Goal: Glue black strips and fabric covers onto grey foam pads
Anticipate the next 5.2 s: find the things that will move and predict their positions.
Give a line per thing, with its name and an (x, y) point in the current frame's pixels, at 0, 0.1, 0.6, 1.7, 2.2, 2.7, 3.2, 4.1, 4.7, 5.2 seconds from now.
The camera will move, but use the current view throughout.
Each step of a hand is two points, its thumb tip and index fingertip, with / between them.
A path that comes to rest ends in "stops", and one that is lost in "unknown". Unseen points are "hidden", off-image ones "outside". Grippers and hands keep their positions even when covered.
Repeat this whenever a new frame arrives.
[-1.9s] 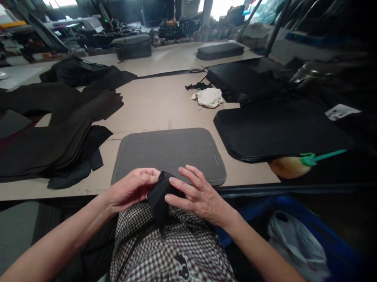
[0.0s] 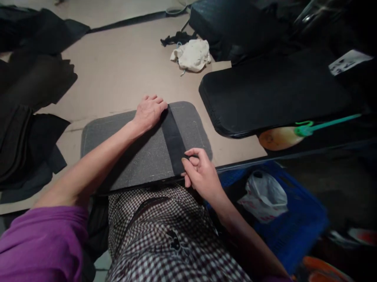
black fabric strip: hidden hidden hidden (47, 163) outside (76, 221) (114, 234) (108, 158) (111, 154) (112, 155)
left hand: (164, 109)/(164, 112) (165, 111)/(163, 115) (166, 121)/(164, 117) (51, 164)/(57, 166) outside outside (82, 180)/(98, 173) (106, 118)/(105, 122) (109, 117)/(108, 120) (112, 118)/(110, 119)
right hand: (183, 159)/(185, 156) (182, 161)/(185, 158) (178, 167)/(181, 167) (152, 185)/(156, 177) (140, 199)/(143, 191) (62, 223)/(81, 196) (101, 184)/(104, 194) (112, 181)/(113, 178) stops

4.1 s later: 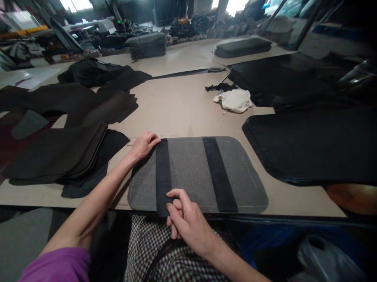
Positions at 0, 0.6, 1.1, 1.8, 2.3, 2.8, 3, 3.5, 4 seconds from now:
black printed fabric cover: (312, 145) (312, 145) (312, 145) (312, 145) (312, 145) (312, 145) (312, 145) (322, 138) (323, 136)
left hand: (159, 140)/(157, 143) (161, 139)/(158, 142) (162, 140)/(160, 141) (164, 149)/(162, 147) (164, 153)/(163, 145) (162, 148)/(161, 146) (167, 142)/(166, 138) (219, 150)/(215, 145) (264, 153)/(259, 152)
right hand: (169, 202)/(166, 199) (168, 200)/(165, 198) (168, 201)/(166, 198) (160, 206)/(159, 204) (164, 211)/(163, 213) (254, 195)/(244, 183) (287, 167)/(294, 157) (300, 157)/(290, 156) (309, 152)/(300, 151)

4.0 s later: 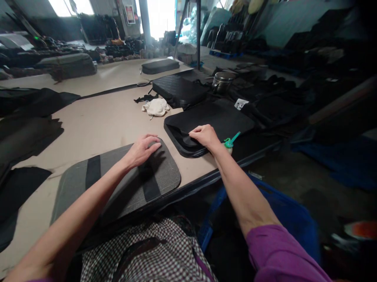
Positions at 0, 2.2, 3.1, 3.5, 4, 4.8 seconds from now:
black printed fabric cover: (206, 121) (152, 139) (118, 183) (118, 181) (118, 181) (138, 172)
left hand: (160, 144)/(161, 144) (104, 128)/(109, 117) (55, 210)/(50, 210) (53, 210)/(49, 207) (55, 210)/(50, 207) (51, 207)/(46, 215)
right hand: (192, 134)/(190, 135) (195, 120)/(190, 127) (167, 160)/(168, 153) (166, 158)/(168, 149) (166, 160)/(168, 150) (163, 162)/(168, 149)

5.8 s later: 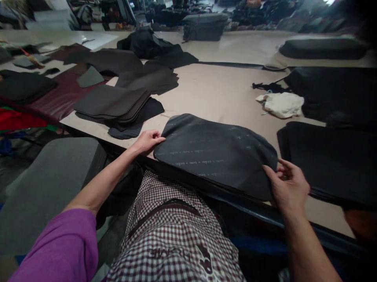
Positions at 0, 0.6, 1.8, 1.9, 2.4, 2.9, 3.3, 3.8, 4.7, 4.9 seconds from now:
left hand: (165, 139)/(158, 141) (164, 143)/(169, 142) (194, 147)/(200, 132) (193, 147)/(200, 132) (196, 147)/(199, 132) (201, 145)/(197, 129) (176, 136)/(169, 122) (182, 167)/(184, 148) (175, 169)/(184, 153) (177, 168)/(191, 159)

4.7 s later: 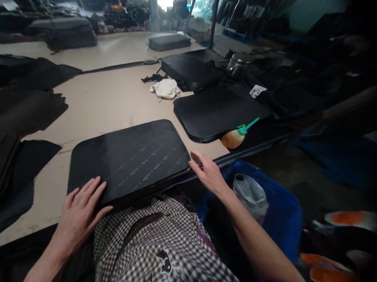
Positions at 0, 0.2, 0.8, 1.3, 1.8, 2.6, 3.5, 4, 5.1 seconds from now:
black printed fabric cover: (131, 161) (130, 160) (127, 161) (126, 161) (125, 157) (125, 157) (108, 100) stops
dark charcoal foam pad: (7, 158) (7, 158) (7, 158) (7, 158) (7, 158) (7, 158) (7, 158) (7, 158) outside
left hand: (106, 204)/(104, 183) (109, 202)/(112, 184) (104, 202)/(113, 186) (102, 202)/(113, 187) (101, 197)/(112, 182) (101, 196)/(112, 183) (94, 123)/(99, 116) (63, 127)/(56, 114) outside
right hand: (192, 163)/(189, 152) (185, 170)/(178, 162) (182, 172)/(176, 165) (182, 171)/(177, 166) (182, 170)/(175, 165) (183, 168)/(176, 163) (149, 108)/(146, 108) (147, 115)/(146, 109) (155, 146)/(151, 142)

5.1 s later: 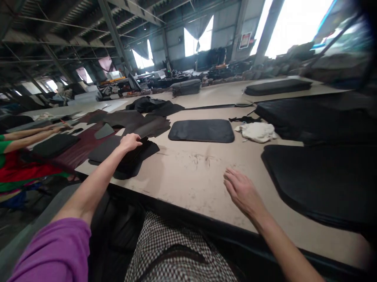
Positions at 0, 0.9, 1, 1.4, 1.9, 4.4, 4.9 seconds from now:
dark charcoal foam pad: (117, 153) (187, 189) (187, 189) (193, 187) stops
glue bottle with green nozzle: outside outside outside outside outside (222, 167) (208, 166)
left hand: (143, 145)/(140, 142) (156, 170)/(153, 168) (156, 170)/(153, 165) (192, 207)/(199, 188) (196, 202)/(201, 184) (190, 197)/(199, 186) (195, 197)/(199, 184)
right hand: (227, 182)/(224, 176) (246, 186)/(248, 191) (248, 188)/(251, 192) outside outside (232, 163)/(219, 167) (207, 167)/(211, 162)

